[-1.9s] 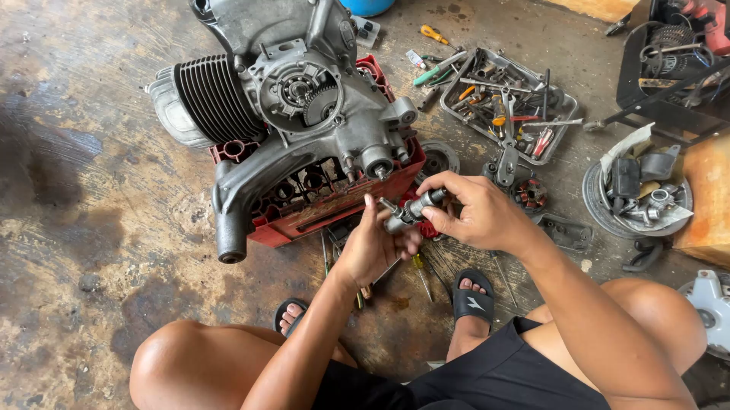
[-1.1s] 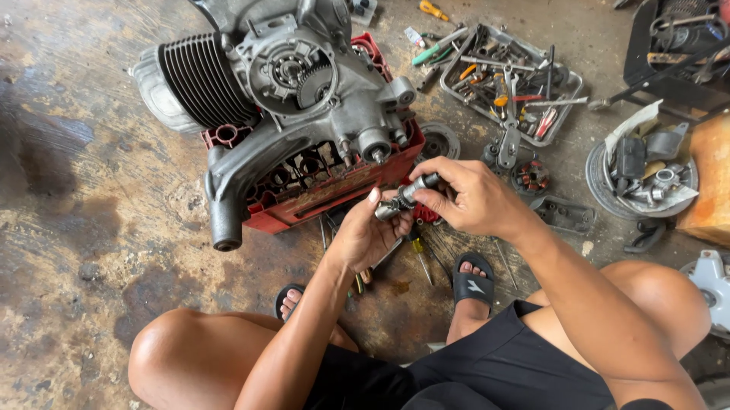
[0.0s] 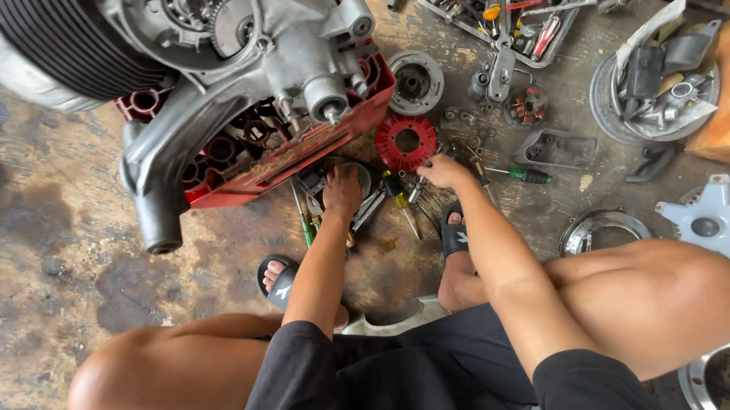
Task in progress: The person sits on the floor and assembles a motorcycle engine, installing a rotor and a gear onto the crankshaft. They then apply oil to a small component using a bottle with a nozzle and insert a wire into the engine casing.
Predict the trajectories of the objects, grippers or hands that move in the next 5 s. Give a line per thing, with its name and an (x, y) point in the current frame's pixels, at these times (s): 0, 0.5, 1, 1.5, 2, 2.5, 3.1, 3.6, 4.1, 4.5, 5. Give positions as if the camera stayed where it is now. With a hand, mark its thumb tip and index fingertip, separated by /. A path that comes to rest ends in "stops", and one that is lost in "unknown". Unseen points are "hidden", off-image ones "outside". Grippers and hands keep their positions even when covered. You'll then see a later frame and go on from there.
round metal clutch assembly: (352, 180) (353, 179) (377, 181) (298, 177) (245, 93) (219, 65) (220, 63) (215, 61) (214, 61) (213, 58) (207, 51)
left hand: (361, 190)/(353, 172) (362, 186)/(348, 173) (375, 184)/(370, 170) (282, 176)/(273, 152) (138, 97)/(147, 78) (187, 82)/(115, 18) (197, 77)/(142, 14) (194, 72)/(141, 12) (200, 82)/(144, 13) (203, 86)/(146, 15) (196, 88)/(145, 17)
right hand: (418, 171)/(427, 175) (417, 169)/(441, 154) (407, 146)/(381, 140) (277, 222)/(306, 127) (209, 130)/(247, 35) (200, 95)/(223, 15) (205, 89)/(223, 11) (204, 81)/(225, 16) (221, 99)/(200, 19) (198, 85)/(210, 14) (198, 79)/(210, 10)

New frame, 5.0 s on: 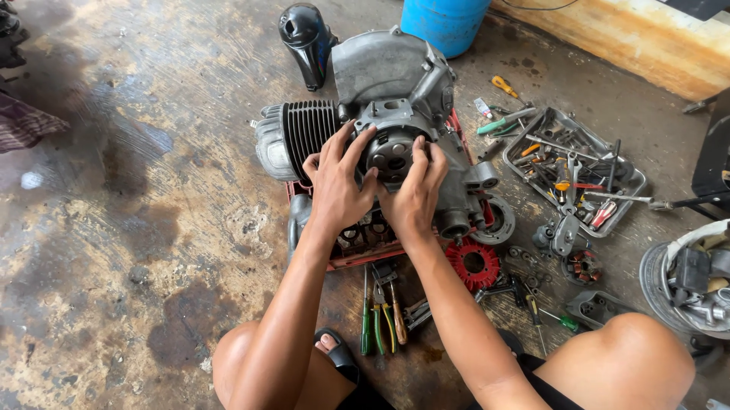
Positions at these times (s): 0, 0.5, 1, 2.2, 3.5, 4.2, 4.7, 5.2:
round metal clutch assembly: (392, 156) (393, 156) (391, 158) (397, 132) stops
left hand: (374, 175)/(373, 129) (361, 181)/(373, 129) (359, 182)/(371, 129) (375, 164)/(370, 121) (491, 256)/(496, 256) (490, 256)/(494, 254) (498, 224)/(501, 217) (459, 196)/(459, 188)
right hand: (375, 170)/(417, 137) (367, 170)/(419, 142) (368, 176)/(416, 141) (425, 168)/(436, 132) (521, 260)/(526, 253) (535, 250)/(541, 251) (486, 206)/(489, 198) (468, 201)/(471, 195)

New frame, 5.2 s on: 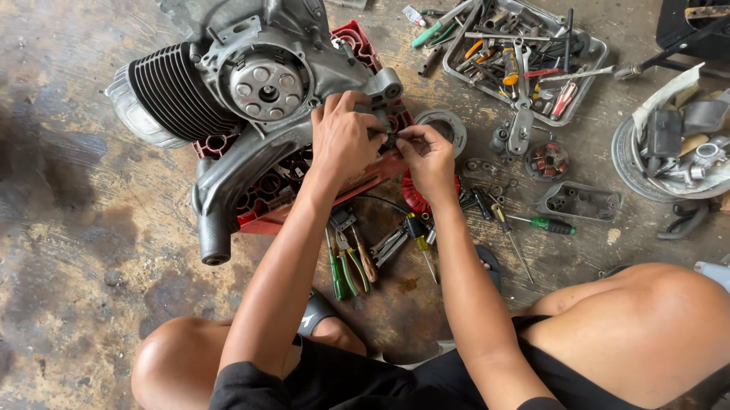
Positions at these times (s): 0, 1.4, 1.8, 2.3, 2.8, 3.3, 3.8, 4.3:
small metal washer: hidden hidden hidden hidden hidden (520, 191) (501, 144) (334, 176)
left hand: (383, 141)/(381, 132) (378, 133)/(378, 128) (379, 133)/(378, 126) (418, 128)/(421, 119) (502, 198)/(506, 196) (495, 192)/(501, 191) (487, 178)/(481, 172) (347, 197)/(350, 192)
right hand: (400, 144)/(400, 136) (399, 140)/(398, 134) (398, 137)/(397, 133) (416, 146)/(417, 140) (521, 201)/(532, 198) (515, 192)/(526, 189) (509, 148)/(510, 141) (346, 175)/(338, 168)

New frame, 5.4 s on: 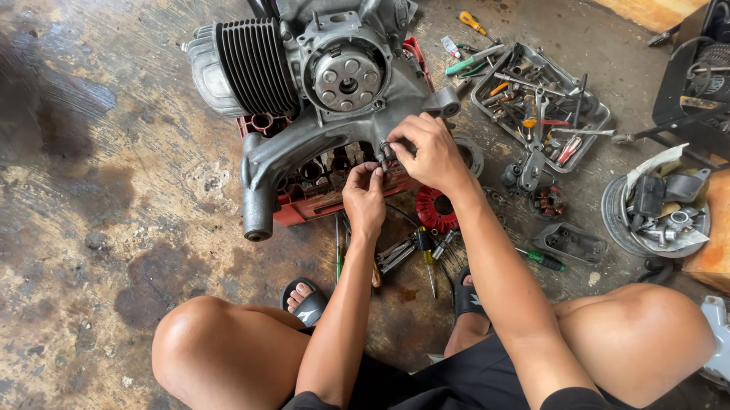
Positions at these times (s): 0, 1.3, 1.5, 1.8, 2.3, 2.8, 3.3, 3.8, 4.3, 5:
left hand: (375, 171)/(375, 166) (375, 164)/(375, 160) (376, 165)/(376, 160) (370, 154)/(373, 146) (376, 147)/(379, 140) (373, 167)/(373, 156) stops
right hand: (393, 147)/(390, 142) (397, 157)/(397, 139) (397, 156)/(397, 141) (398, 152)/(396, 148) (394, 146)/(394, 145) (396, 159)/(396, 142) stops

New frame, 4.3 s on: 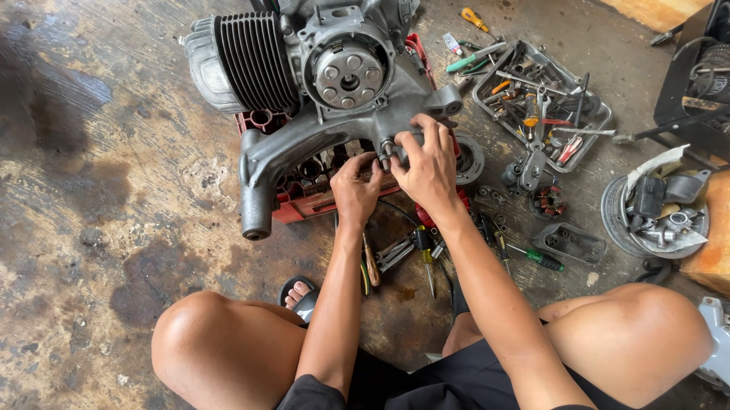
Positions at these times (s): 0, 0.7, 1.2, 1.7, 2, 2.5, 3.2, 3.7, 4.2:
left hand: (374, 161)/(373, 152) (376, 165)/(376, 155) (377, 166)/(376, 155) (376, 165)/(375, 156) (376, 165)/(375, 156) (371, 164)/(373, 156) (378, 145)/(381, 139) (379, 143)/(380, 138) (367, 148)/(370, 141)

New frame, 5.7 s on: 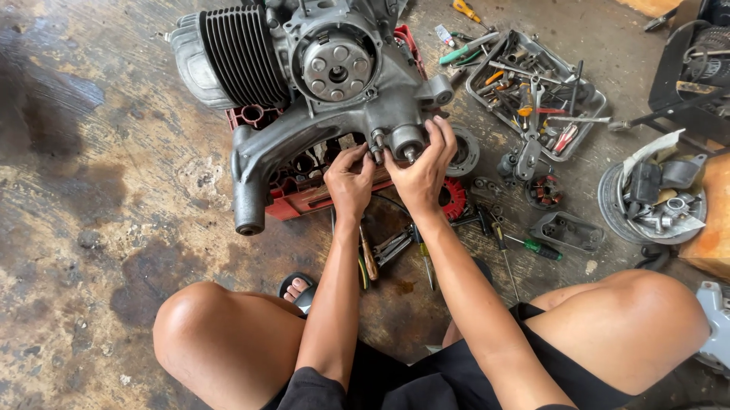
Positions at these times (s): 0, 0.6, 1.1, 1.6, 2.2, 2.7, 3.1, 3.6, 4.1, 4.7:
left hand: (366, 155)/(365, 144) (365, 155)/(365, 144) (366, 156)/(367, 145) (366, 155)/(366, 145) (366, 155)/(366, 145) (363, 155)/(365, 144) (364, 155)/(366, 145) (364, 153)/(364, 144) (300, 176)/(275, 193) (305, 175)/(277, 205)
right hand: (384, 149)/(426, 118) (386, 152)/(436, 121) (387, 155)/(435, 123) (385, 156)/(435, 124) (385, 155)/(433, 125) (385, 156)/(433, 126) (385, 155)/(433, 126) (388, 154)/(437, 123) (466, 139)/(465, 121) (429, 118)/(423, 113)

